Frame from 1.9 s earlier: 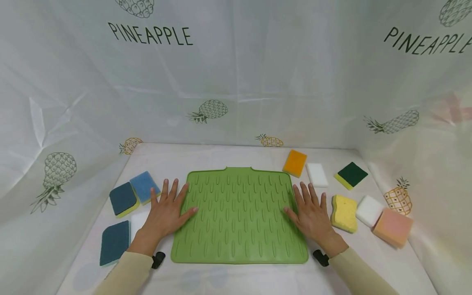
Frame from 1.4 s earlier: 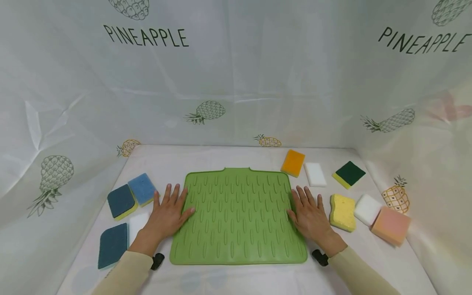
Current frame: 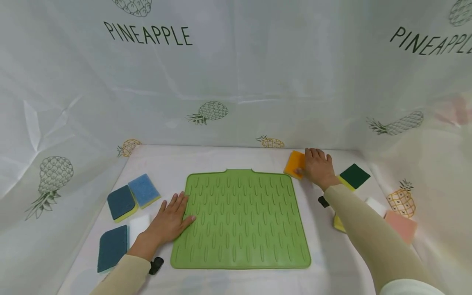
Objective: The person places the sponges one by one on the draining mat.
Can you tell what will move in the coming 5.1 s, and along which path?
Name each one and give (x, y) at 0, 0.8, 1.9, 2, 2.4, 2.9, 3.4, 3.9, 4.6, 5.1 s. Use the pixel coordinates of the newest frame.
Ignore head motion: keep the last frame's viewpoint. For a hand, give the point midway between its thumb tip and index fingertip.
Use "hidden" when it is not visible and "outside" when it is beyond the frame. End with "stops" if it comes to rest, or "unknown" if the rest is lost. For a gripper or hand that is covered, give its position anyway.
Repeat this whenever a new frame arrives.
orange sponge: (295, 165) (295, 163) (280, 165) (275, 167) (256, 173) (226, 182) (203, 187) stops
right hand: (305, 160) (303, 163) (287, 167) (282, 168) (261, 175) (230, 183) (206, 188) (202, 189) (201, 190) (218, 178)

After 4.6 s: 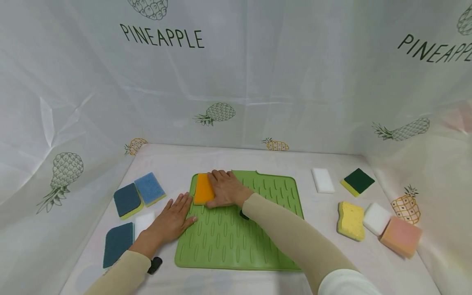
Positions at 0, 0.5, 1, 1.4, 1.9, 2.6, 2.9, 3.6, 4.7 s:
white rectangular sponge: (323, 180) (323, 180) (323, 180) (323, 180) (327, 180) (328, 180) (322, 175) (290, 175) (235, 187)
right hand: (206, 190) (223, 179) (283, 173) (330, 179) (335, 180) (334, 182) (329, 178) (295, 177) (236, 187)

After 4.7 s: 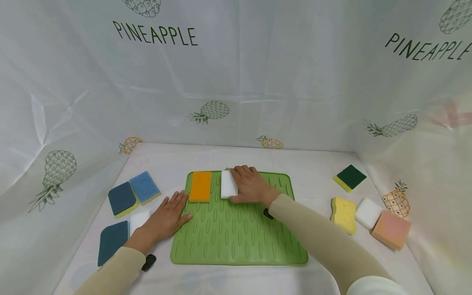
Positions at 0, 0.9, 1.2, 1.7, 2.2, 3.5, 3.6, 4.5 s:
right hand: (231, 185) (222, 187) (222, 187) (222, 188) (224, 183) (335, 165) (343, 167) (360, 182)

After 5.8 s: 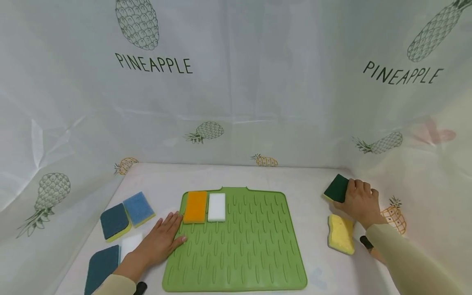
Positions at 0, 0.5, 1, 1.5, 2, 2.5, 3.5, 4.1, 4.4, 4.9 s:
dark green and yellow sponge: (339, 190) (307, 188) (286, 187) (258, 192) (240, 200) (236, 204) stops
right hand: (348, 198) (315, 191) (292, 190) (263, 194) (243, 202) (239, 206) (239, 207) (240, 206) (243, 205) (271, 207)

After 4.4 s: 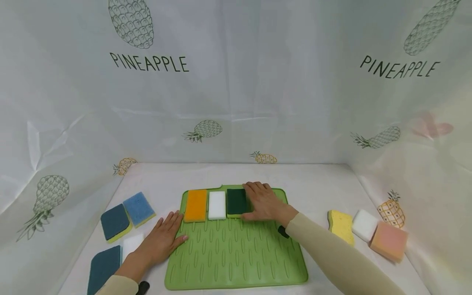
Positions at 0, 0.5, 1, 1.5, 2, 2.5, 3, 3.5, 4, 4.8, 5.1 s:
yellow wavy sponge: (341, 227) (341, 227) (341, 227) (341, 227) (349, 230) (347, 230) (319, 207) (297, 195) (275, 196) (260, 199) (258, 200)
right hand: (243, 203) (271, 204) (313, 209) (344, 223) (350, 228) (348, 233) (322, 210) (301, 198) (278, 198) (262, 200) (260, 201)

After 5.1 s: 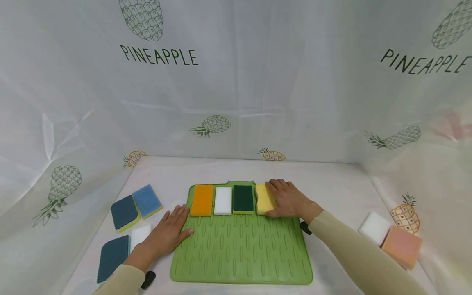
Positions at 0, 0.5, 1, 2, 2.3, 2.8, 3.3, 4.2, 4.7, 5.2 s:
white rectangular sponge: hidden hidden hidden (375, 225) (375, 225) (375, 225) (373, 226) (372, 223) (359, 213) (324, 202)
right hand: (268, 199) (266, 200) (266, 200) (308, 195) (338, 201) (378, 222) (383, 229) (381, 228) (365, 215) (327, 204)

